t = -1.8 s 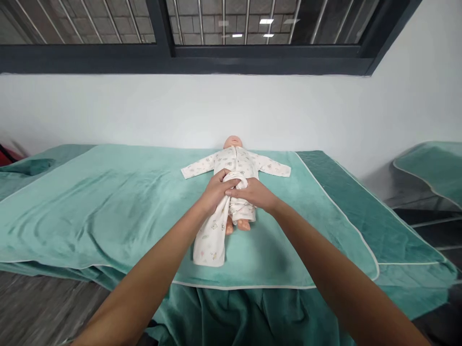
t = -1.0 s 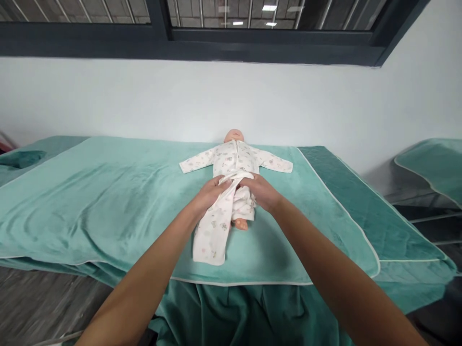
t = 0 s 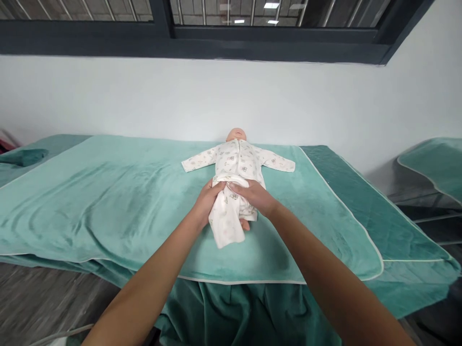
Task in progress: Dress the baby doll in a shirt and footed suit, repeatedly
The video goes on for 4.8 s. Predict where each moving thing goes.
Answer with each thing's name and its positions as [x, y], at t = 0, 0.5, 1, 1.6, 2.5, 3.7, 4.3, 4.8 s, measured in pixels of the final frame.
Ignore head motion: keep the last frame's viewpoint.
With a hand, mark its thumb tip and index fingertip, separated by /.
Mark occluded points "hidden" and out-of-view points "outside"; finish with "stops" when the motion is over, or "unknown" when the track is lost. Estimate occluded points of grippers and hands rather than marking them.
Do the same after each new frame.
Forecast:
white printed baby pants: [230, 207] [239, 203] [233, 201] [240, 212] [229, 226] [225, 208] stops
left hand: [229, 181]/[229, 179] [241, 188]/[240, 192] unknown
right hand: [229, 188]/[227, 187] [236, 179]/[232, 179] [230, 191]/[230, 192] [232, 199]/[232, 200] [234, 210]/[231, 209] [229, 208]/[230, 205] [226, 202]/[228, 201] [226, 202]/[225, 197]

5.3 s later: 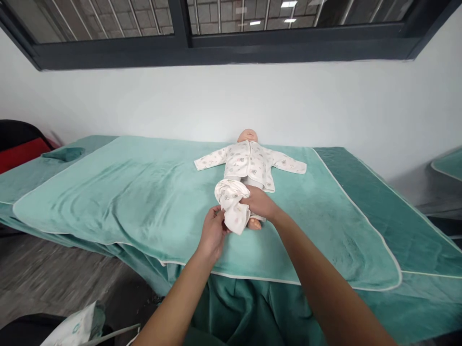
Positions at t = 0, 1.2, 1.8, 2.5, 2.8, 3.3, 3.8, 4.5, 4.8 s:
left hand: [229, 207]/[225, 206] [223, 224]/[222, 221] [217, 212]/[217, 216] [214, 203]/[216, 204] [216, 180]/[218, 178] [242, 175]/[245, 174] [201, 165]/[199, 169] [205, 163]/[203, 162] [219, 153]/[216, 158]

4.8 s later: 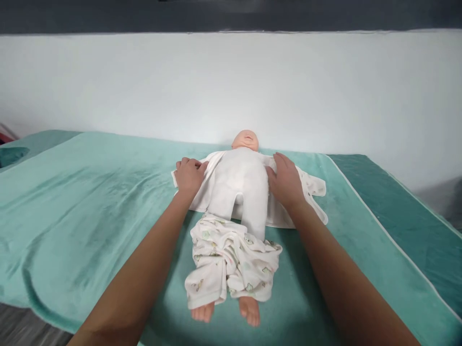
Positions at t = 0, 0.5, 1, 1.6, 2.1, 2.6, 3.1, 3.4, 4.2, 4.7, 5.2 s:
white printed baby pants: [232, 259] [232, 259] [232, 259] [233, 260] [231, 262] [231, 257] [231, 253] [232, 256] [235, 252] [237, 250] [238, 237]
left hand: [205, 163]/[201, 168] [189, 156]/[187, 159] [184, 164]/[178, 171] [174, 176]/[170, 184] [219, 194]/[216, 199] [225, 205]/[224, 214] [225, 215]/[220, 213] [219, 217]/[211, 212] [208, 201]/[203, 208] [215, 202]/[210, 203] [212, 185]/[204, 185]
right hand: [271, 169]/[273, 157] [275, 163]/[272, 161] [274, 164]/[271, 163] [237, 252]/[248, 239] [220, 237]/[225, 246] [232, 225]/[228, 219] [241, 196]/[233, 198] [236, 203]/[239, 202] [253, 197]/[254, 194] [273, 196]/[273, 193] [269, 185]/[275, 192]

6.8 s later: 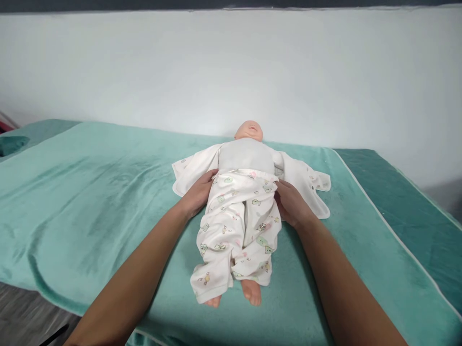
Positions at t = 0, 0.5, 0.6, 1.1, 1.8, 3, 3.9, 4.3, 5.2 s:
white printed baby pants: [238, 226] [240, 224] [243, 226] [241, 229] [247, 229] [243, 228] [241, 227] [244, 220] [240, 217]
left hand: [227, 178]/[228, 170] [226, 175]/[229, 173] [227, 177]/[230, 174] [227, 179]/[227, 179] [229, 181]/[232, 172] [220, 178]/[220, 166] [228, 170]/[226, 169] [224, 148]/[220, 152] [226, 146]/[221, 148]

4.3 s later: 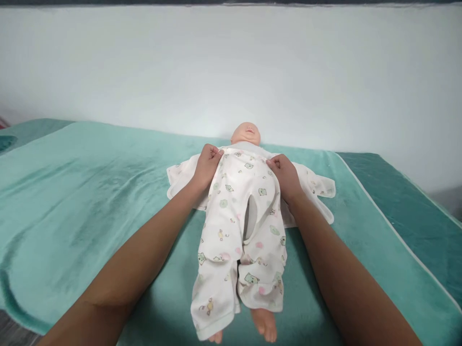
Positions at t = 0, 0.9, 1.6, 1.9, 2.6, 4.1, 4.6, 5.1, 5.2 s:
white printed baby pants: [243, 229] [238, 224] [241, 225] [240, 224] [238, 219] [232, 228] [235, 229] stops
left hand: [222, 151]/[218, 154] [225, 148]/[219, 150] [227, 153]/[227, 157] [223, 155]/[219, 157] [216, 164]/[219, 166] [219, 171]/[226, 179] [221, 174]/[226, 168] [223, 169]/[225, 165] [223, 169]/[226, 165]
right hand: [267, 161]/[269, 166] [256, 151]/[263, 155] [264, 157]/[254, 152] [267, 160]/[265, 161] [264, 177]/[268, 179] [259, 183]/[257, 177] [259, 177]/[257, 174] stops

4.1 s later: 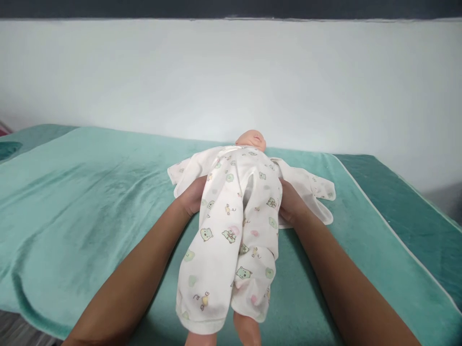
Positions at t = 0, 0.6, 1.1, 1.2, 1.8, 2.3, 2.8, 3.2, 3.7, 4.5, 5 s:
white printed baby pants: [237, 229] [240, 230] [240, 231] [240, 231] [238, 226] [238, 223] [239, 224] [238, 224] [239, 224] [238, 223] [236, 216]
left hand: [224, 175]/[230, 182] [226, 177]/[230, 172] [228, 173]/[229, 169] [228, 173]/[229, 168] [227, 173]/[230, 169] [227, 176]/[230, 171] [217, 169]/[222, 164] [219, 163]/[226, 160] [222, 168]/[223, 168] [222, 162]/[227, 155] [214, 192]/[218, 174]
right hand: [261, 185]/[260, 180] [262, 180]/[260, 177] [262, 180]/[260, 178] [262, 180]/[260, 178] [267, 181]/[261, 180] [272, 174]/[272, 173] [266, 161]/[264, 160] [257, 158]/[263, 165] [258, 151]/[262, 159] [259, 154]/[257, 155] [270, 201]/[265, 181]

